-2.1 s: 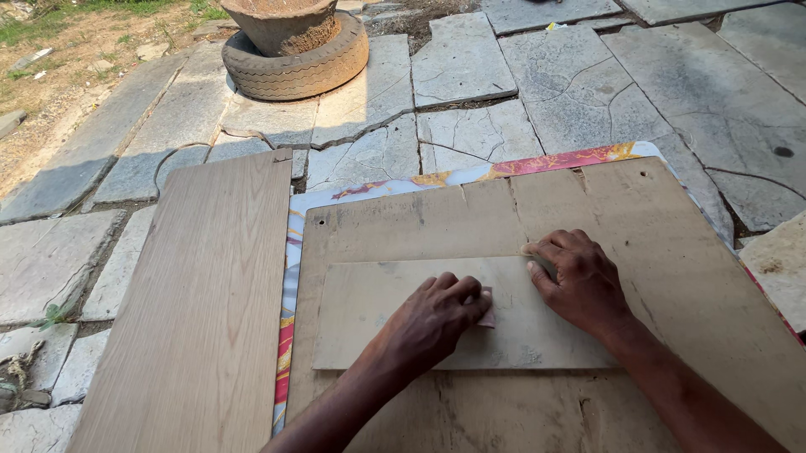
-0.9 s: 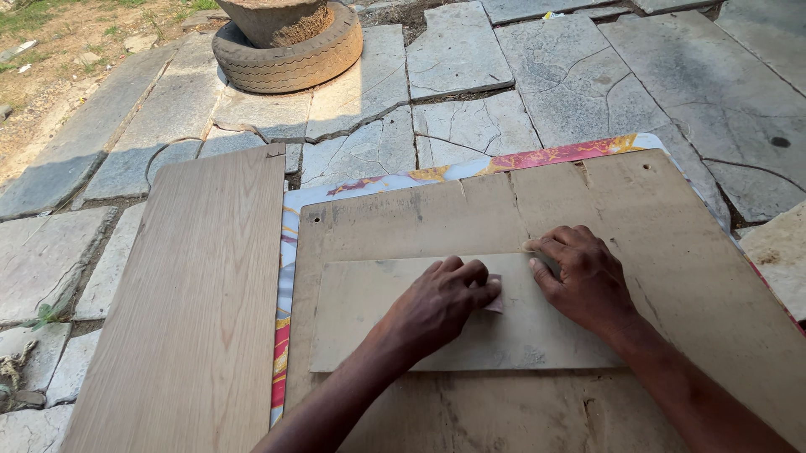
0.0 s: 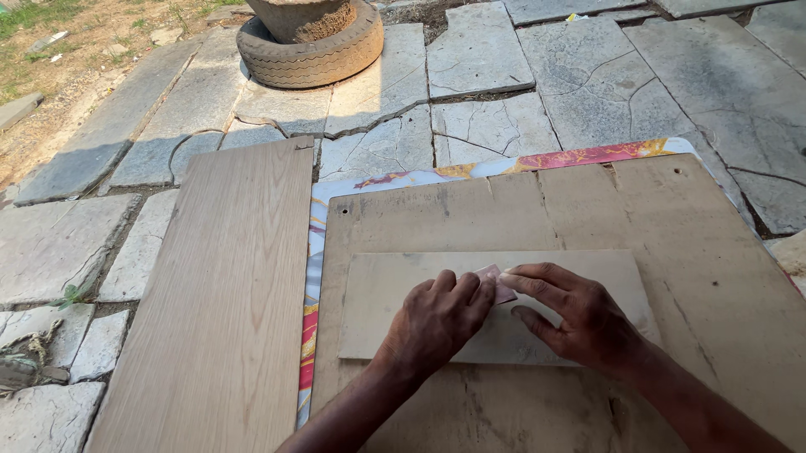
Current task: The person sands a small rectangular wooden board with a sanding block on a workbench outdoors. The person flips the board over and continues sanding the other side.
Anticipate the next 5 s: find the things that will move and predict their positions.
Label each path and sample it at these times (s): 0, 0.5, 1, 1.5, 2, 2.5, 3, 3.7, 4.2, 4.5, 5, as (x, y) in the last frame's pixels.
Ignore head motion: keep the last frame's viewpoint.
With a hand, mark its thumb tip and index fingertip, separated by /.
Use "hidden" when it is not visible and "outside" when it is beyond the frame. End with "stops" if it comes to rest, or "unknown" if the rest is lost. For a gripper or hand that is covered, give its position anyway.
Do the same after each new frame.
small folded piece of sandpaper: (496, 284) (504, 310) (487, 307) (507, 314) (517, 284) (531, 271) (509, 312) (532, 272) (496, 306) (488, 301) (482, 301)
left hand: (471, 307)/(483, 280) (466, 315)/(471, 302) (466, 337)/(473, 322) (427, 301)/(431, 290) (427, 308)/(432, 299) stops
right hand: (519, 315)/(505, 280) (521, 323)/(506, 302) (516, 321)/(483, 303) (523, 321)/(499, 305) (527, 287)/(507, 281) (549, 273)/(522, 265) (517, 315)/(499, 304) (547, 271)/(523, 268) (510, 304)/(485, 294) (502, 303)/(480, 293) (490, 304)/(470, 289)

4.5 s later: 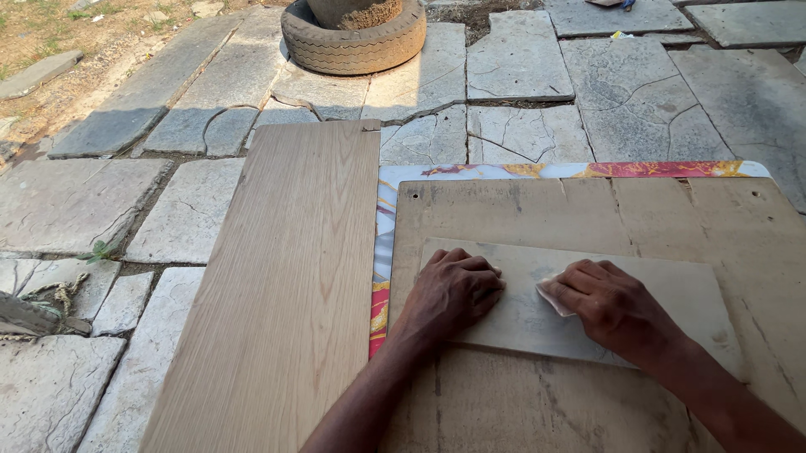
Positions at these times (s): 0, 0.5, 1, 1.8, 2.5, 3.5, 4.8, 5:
small folded piece of sandpaper: (557, 296) (553, 294) (563, 267) (553, 281) (567, 267) (539, 293) (572, 282) (558, 314)
left hand: (497, 295)/(499, 287) (498, 293)/(498, 286) (498, 295)/(498, 287) (498, 292)/(496, 286) (499, 293)/(490, 238) (497, 292)/(486, 242) stops
right hand: (572, 298)/(549, 287) (561, 298)/(541, 281) (572, 274)/(555, 257) (566, 284)/(545, 274) (575, 268)/(559, 257) (552, 296)/(532, 282) (585, 284)/(562, 281) (577, 314)/(545, 312)

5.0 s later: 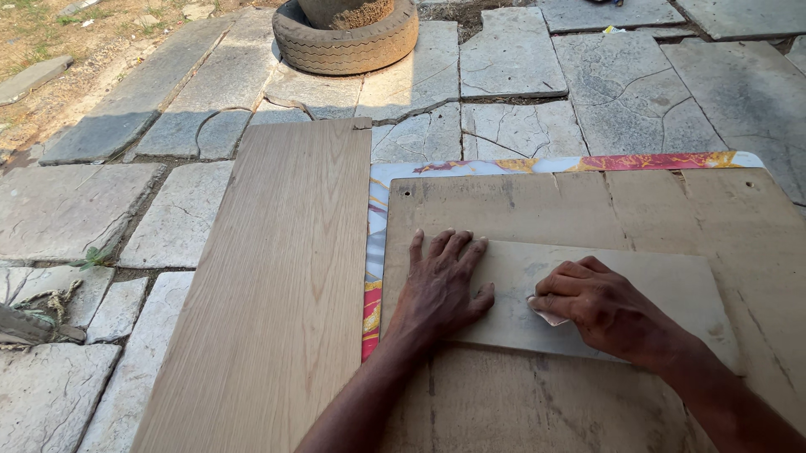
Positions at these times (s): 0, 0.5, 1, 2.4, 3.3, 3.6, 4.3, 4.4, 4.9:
small folded piece of sandpaper: (549, 310) (566, 279) (574, 289) (558, 322) (517, 300) (528, 283) (524, 327) (526, 311) (520, 329)
left hand: (487, 290)/(477, 241) (487, 289)/(475, 241) (488, 293)/(477, 244) (485, 289)/(476, 241) (475, 281)/(478, 239) (466, 273)/(476, 240) (470, 265)/(475, 240) stops
right hand: (568, 309)/(536, 307) (576, 274)/(553, 275) (585, 282)/(557, 284) (574, 324)/(539, 316) (535, 302)/(507, 289) (547, 289)/(517, 277) (534, 330)/(514, 325) (535, 315)/(519, 311) (535, 339)/(508, 328)

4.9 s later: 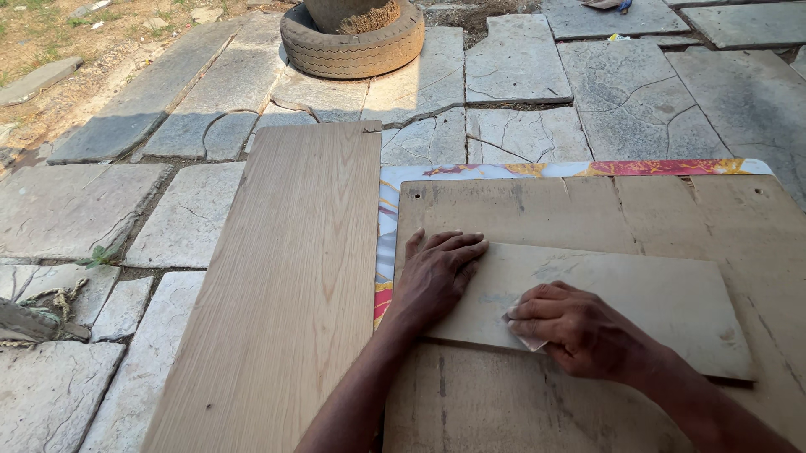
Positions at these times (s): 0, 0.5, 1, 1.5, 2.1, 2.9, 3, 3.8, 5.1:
small folded piece of sandpaper: (526, 331) (534, 298) (513, 327) (524, 305) (527, 296) (517, 311) (527, 296) (521, 321) (512, 261)
left hand: (476, 264)/(482, 242) (476, 265)/(483, 243) (470, 260)/(482, 241) (470, 259)/(482, 241) (471, 261)/(483, 243) (468, 260)/(482, 241) (470, 261)/(482, 241) (470, 261)/(481, 242) (459, 253)/(477, 234)
right hand: (541, 341)/(514, 330) (538, 301)/(520, 290) (527, 331)/(500, 319) (530, 310)/(514, 295) (534, 299)/(516, 284) (529, 316)/(508, 305) (535, 303)/(513, 293) (532, 323)/(508, 315) (525, 265)/(503, 254)

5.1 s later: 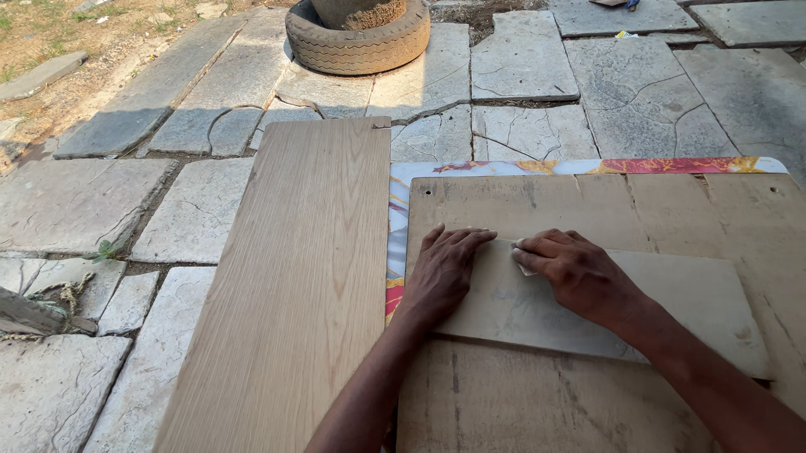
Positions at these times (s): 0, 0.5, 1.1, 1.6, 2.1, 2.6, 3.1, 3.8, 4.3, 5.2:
small folded piece of sandpaper: (525, 260) (504, 310) (507, 262) (505, 258) (508, 256) (522, 278) (520, 279) (522, 278) (503, 318) (504, 269)
left hand: (471, 252)/(489, 232) (466, 248)/(486, 229) (471, 254)/(485, 225) (469, 255)/(484, 224) (466, 255)/(483, 225) (463, 256)/(481, 223) (460, 254)/(479, 222) (458, 254)/(479, 224) stops
right hand: (538, 265)/(516, 253) (520, 312)/(492, 304) (523, 261)/(494, 257) (520, 258)/(497, 251) (523, 256)/(497, 246) (538, 280)/(511, 270) (532, 283)/(509, 271) (543, 280)/(514, 269) (514, 321)/(491, 304) (517, 274)/(494, 260)

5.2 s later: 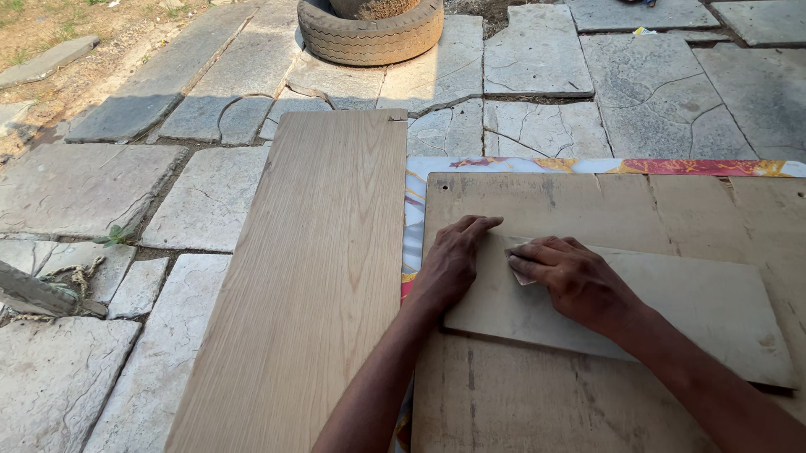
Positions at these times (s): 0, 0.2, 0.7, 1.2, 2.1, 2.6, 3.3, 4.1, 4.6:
small folded piece of sandpaper: (521, 267) (505, 332) (519, 279) (509, 315) (497, 336) (495, 284) (489, 311) (474, 308) (477, 250)
left hand: (471, 246)/(497, 218) (468, 245)/(496, 217) (468, 245)/(496, 222) (468, 245)/(496, 219) (469, 238)/(496, 220) (466, 233)/(486, 211) (465, 248)/(464, 230) (457, 242)/(463, 228) (452, 241)/(461, 230)
right hand: (534, 272)/(511, 257) (520, 333)/(492, 330) (538, 281)/(509, 278) (518, 317)/(494, 316) (510, 338)/(485, 334) (513, 287)/(482, 277) (499, 310)/(482, 314) (483, 312)/(462, 313) (487, 253)/(465, 247)

